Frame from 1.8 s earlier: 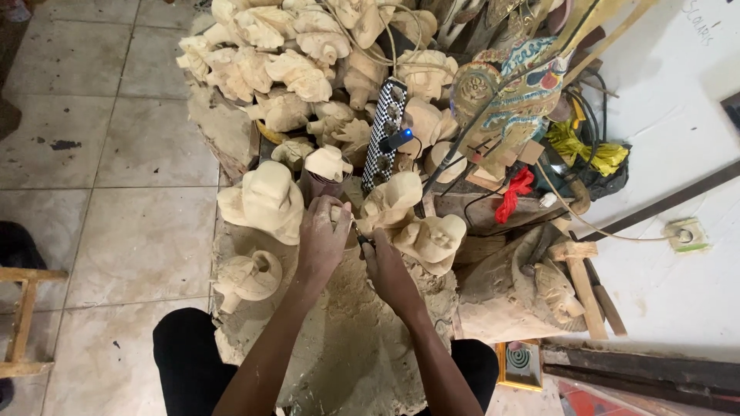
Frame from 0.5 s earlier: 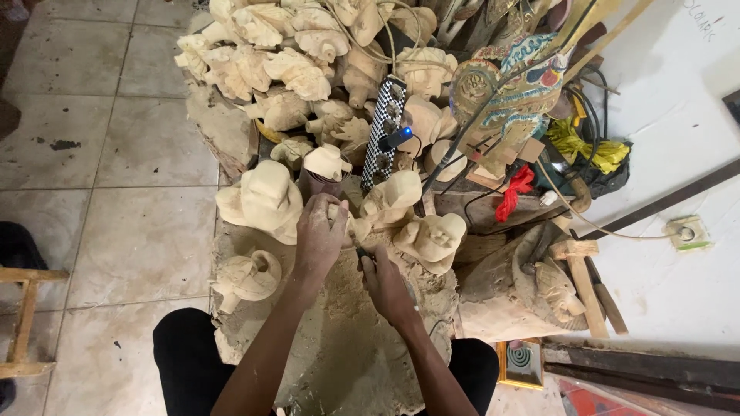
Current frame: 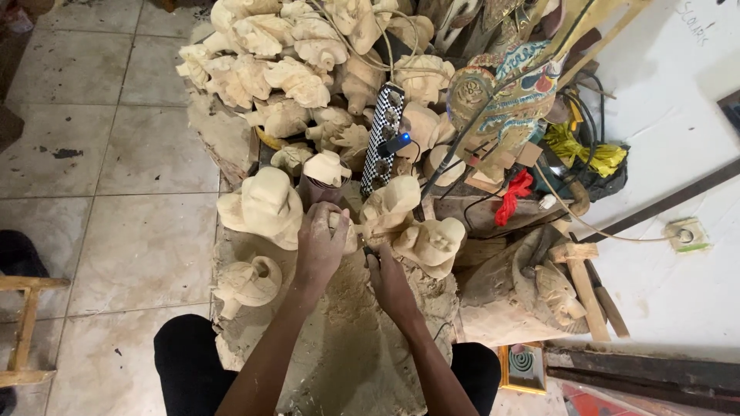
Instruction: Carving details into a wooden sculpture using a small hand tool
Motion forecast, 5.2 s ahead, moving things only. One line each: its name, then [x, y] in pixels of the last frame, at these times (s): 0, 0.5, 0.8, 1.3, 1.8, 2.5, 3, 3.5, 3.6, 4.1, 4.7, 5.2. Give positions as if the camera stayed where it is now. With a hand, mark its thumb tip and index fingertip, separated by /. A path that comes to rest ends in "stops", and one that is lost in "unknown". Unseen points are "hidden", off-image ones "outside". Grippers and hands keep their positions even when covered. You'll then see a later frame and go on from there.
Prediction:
black rotary carving tool: [372, 257] [374, 252] [378, 247] [376, 254] [373, 257] [377, 251] [385, 249] [377, 245] [377, 239] [381, 242] [384, 248] [384, 262]
right hand: [370, 257]/[368, 254] [371, 256]/[370, 252] [373, 249]/[372, 246] [372, 255]/[367, 249] [368, 258]/[364, 254] [373, 257]/[373, 255] [381, 251]/[380, 247] [372, 247]/[372, 243] [375, 241]/[373, 237] [375, 247]/[376, 242] [377, 253]/[379, 245] [374, 260]/[376, 257]

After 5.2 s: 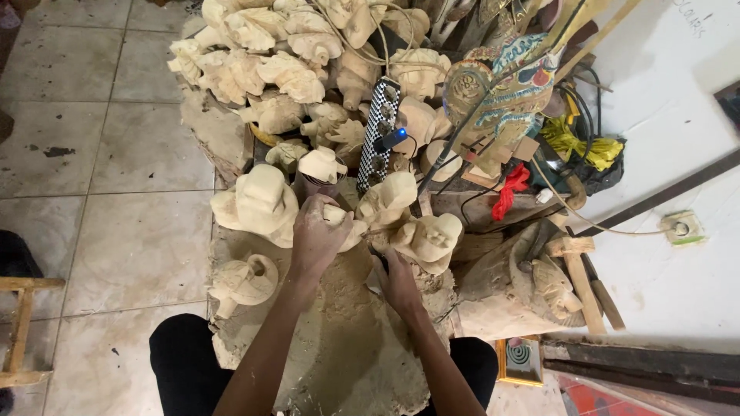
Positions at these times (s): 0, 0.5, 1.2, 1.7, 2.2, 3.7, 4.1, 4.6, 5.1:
left hand: [351, 213]/[333, 206] [334, 211]/[324, 209] [324, 192]/[334, 197] [332, 195]/[328, 202] [334, 192]/[330, 199] [328, 190]/[324, 199] stops
right hand: [371, 257]/[373, 254] [384, 254]/[384, 250] [378, 249]/[377, 239] [378, 247]/[378, 248] [377, 247]/[378, 250] [371, 257]/[371, 256] [370, 256]/[369, 254] [365, 259]/[363, 258] [367, 254]/[363, 249]

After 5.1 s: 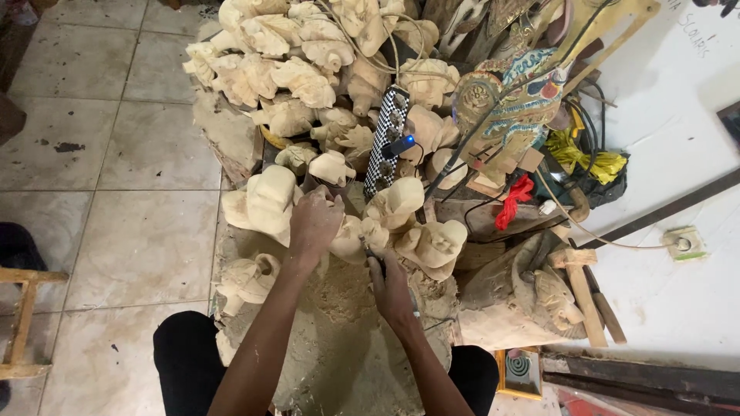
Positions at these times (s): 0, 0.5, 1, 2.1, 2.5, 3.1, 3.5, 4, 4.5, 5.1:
left hand: [337, 195]/[332, 204] [335, 192]/[331, 198] [343, 195]/[338, 205] [352, 214]/[356, 210] [352, 202]/[359, 201] [359, 202]/[353, 209] [366, 214]/[357, 210] [366, 232]/[360, 210] [366, 209]/[354, 204] [360, 202]/[351, 198]

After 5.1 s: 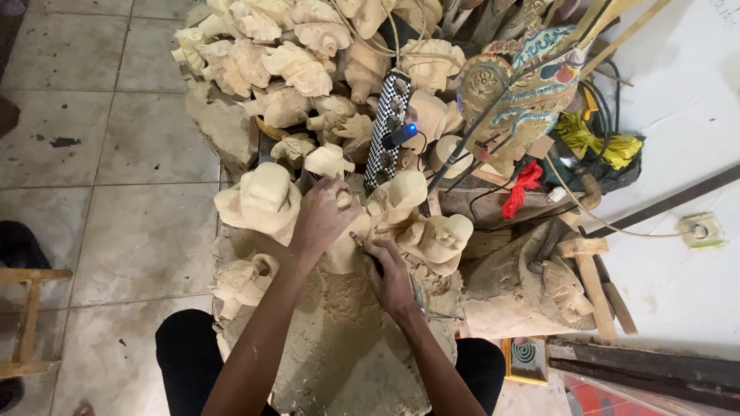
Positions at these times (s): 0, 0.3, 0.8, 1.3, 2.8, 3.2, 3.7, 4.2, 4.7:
right hand: [365, 257]/[362, 245] [366, 255]/[365, 246] [357, 264]/[350, 258] [359, 261]/[357, 256] [364, 251]/[363, 245] [361, 253]/[362, 251] stops

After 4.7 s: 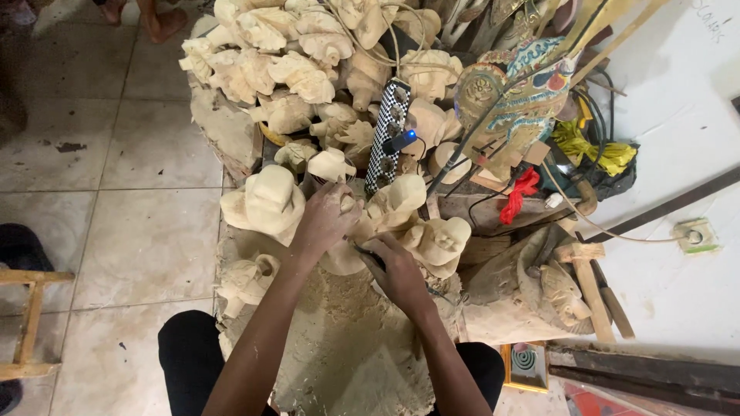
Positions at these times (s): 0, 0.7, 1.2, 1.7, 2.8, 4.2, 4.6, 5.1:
black rotary carving tool: [371, 255] [373, 256] [379, 252] [377, 255] [379, 256] [377, 264] [379, 266] [378, 271]
right hand: [361, 253]/[360, 249] [361, 253]/[360, 250] [367, 252]/[366, 244] [366, 252]/[365, 245] [371, 253]/[372, 246] [372, 263]/[373, 252] [373, 262]/[374, 249] [370, 269]/[370, 255]

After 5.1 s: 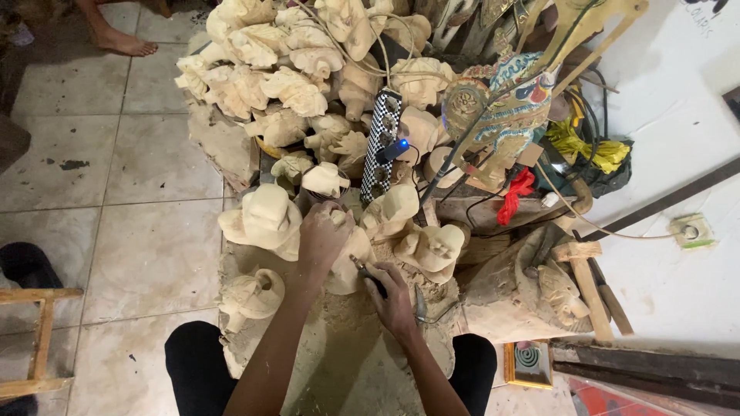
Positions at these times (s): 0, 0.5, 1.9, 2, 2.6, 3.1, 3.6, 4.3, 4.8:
left hand: [349, 211]/[341, 211] [349, 211]/[340, 209] [352, 214]/[342, 211] [352, 212]/[341, 209] [352, 215]/[340, 210] [354, 213]/[341, 209] [352, 214]/[340, 212] [345, 230]/[341, 212] [345, 237]/[333, 212]
right hand: [366, 278]/[365, 264] [365, 279]/[366, 268] [368, 265]/[366, 256] [362, 272]/[362, 261] [365, 269]/[361, 259] [355, 283]/[352, 273] [369, 270]/[369, 260] stops

